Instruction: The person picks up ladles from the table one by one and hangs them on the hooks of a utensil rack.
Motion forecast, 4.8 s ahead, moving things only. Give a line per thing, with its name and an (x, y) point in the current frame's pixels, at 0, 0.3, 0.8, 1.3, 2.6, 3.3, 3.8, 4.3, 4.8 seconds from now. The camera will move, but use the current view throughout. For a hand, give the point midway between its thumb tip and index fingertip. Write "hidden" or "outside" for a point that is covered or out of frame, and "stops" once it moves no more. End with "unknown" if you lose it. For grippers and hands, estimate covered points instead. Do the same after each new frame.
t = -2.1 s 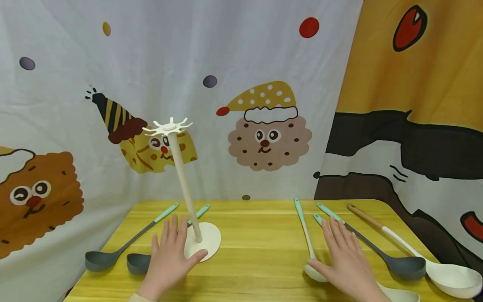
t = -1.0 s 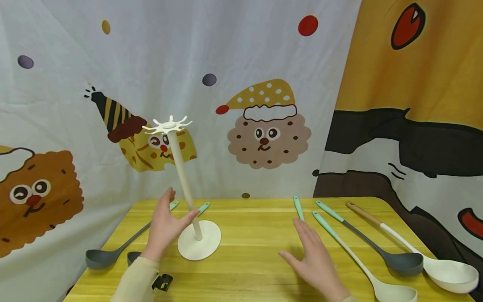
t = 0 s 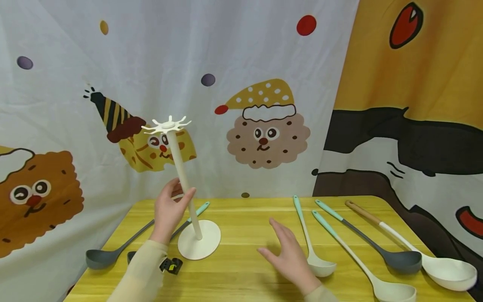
white utensil rack: (186, 188) (185, 188) (185, 188) (185, 188) (222, 183) (239, 185) (245, 185) (251, 187) (255, 188)
left hand: (189, 184) (189, 184) (189, 186) (190, 186) (227, 182) (245, 184) (251, 185) (257, 187) (262, 188)
right hand: (265, 234) (258, 232) (254, 225) (258, 214) (288, 193) (293, 190) unknown

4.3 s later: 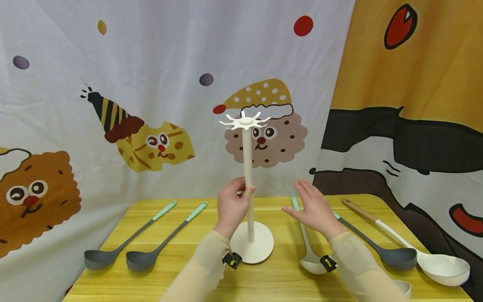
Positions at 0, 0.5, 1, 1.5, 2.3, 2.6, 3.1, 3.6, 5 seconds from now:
right hand: (291, 196) (293, 196) (297, 196) (296, 199) (298, 210) (302, 214) (302, 220) (302, 223) (304, 226)

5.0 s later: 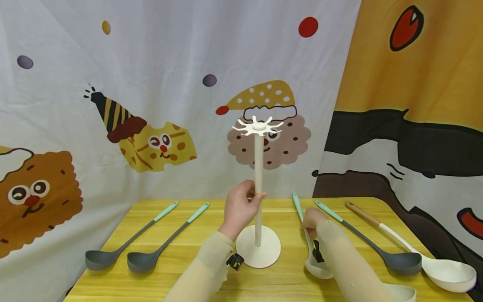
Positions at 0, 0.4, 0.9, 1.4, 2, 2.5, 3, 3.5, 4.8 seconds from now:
white ladle with mint handle: (308, 236) (307, 232) (305, 226) (303, 217) (304, 210) (302, 200) (300, 189) (301, 181) (293, 173)
right hand: (306, 229) (306, 224) (304, 216) (302, 206) (306, 201) (305, 192) (302, 185) (303, 179) (294, 173)

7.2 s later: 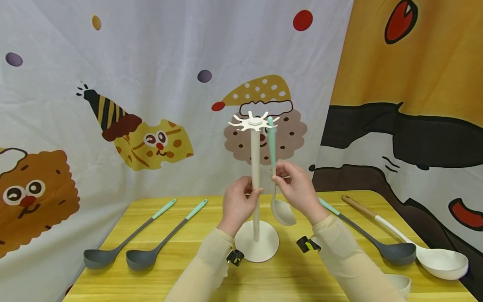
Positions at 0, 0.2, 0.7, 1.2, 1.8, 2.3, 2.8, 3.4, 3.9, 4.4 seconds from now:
right hand: (275, 175) (275, 176) (273, 175) (272, 176) (273, 184) (276, 187) (280, 195) (289, 207) (295, 214) unknown

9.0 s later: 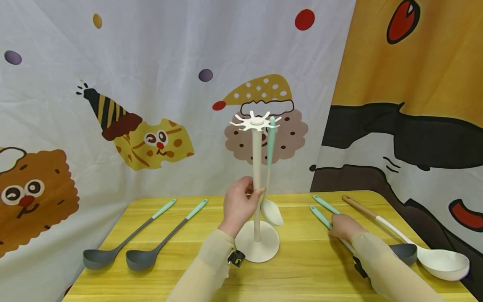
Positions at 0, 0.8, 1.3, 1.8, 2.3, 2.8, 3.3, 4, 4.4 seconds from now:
white ladle with mint handle: (350, 247) hidden hidden (345, 245) (342, 242) (337, 236) (333, 230) (327, 222) (326, 220)

